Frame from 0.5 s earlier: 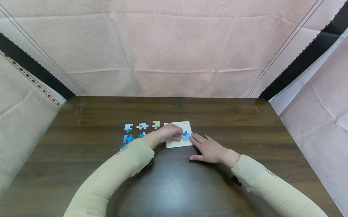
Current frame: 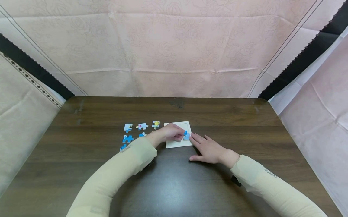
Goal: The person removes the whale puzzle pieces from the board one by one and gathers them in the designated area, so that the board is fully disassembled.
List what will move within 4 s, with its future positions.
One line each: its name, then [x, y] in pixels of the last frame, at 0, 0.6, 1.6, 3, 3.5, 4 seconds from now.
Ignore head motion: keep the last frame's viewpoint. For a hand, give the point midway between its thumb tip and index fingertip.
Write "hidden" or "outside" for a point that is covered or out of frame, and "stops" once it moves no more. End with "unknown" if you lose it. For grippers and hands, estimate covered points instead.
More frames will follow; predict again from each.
blue whale puzzle piece: [186, 136] [186, 136] [171, 130] [157, 141] [157, 144] [158, 146]
left hand: [184, 133] [183, 134] [168, 129] [153, 139] stops

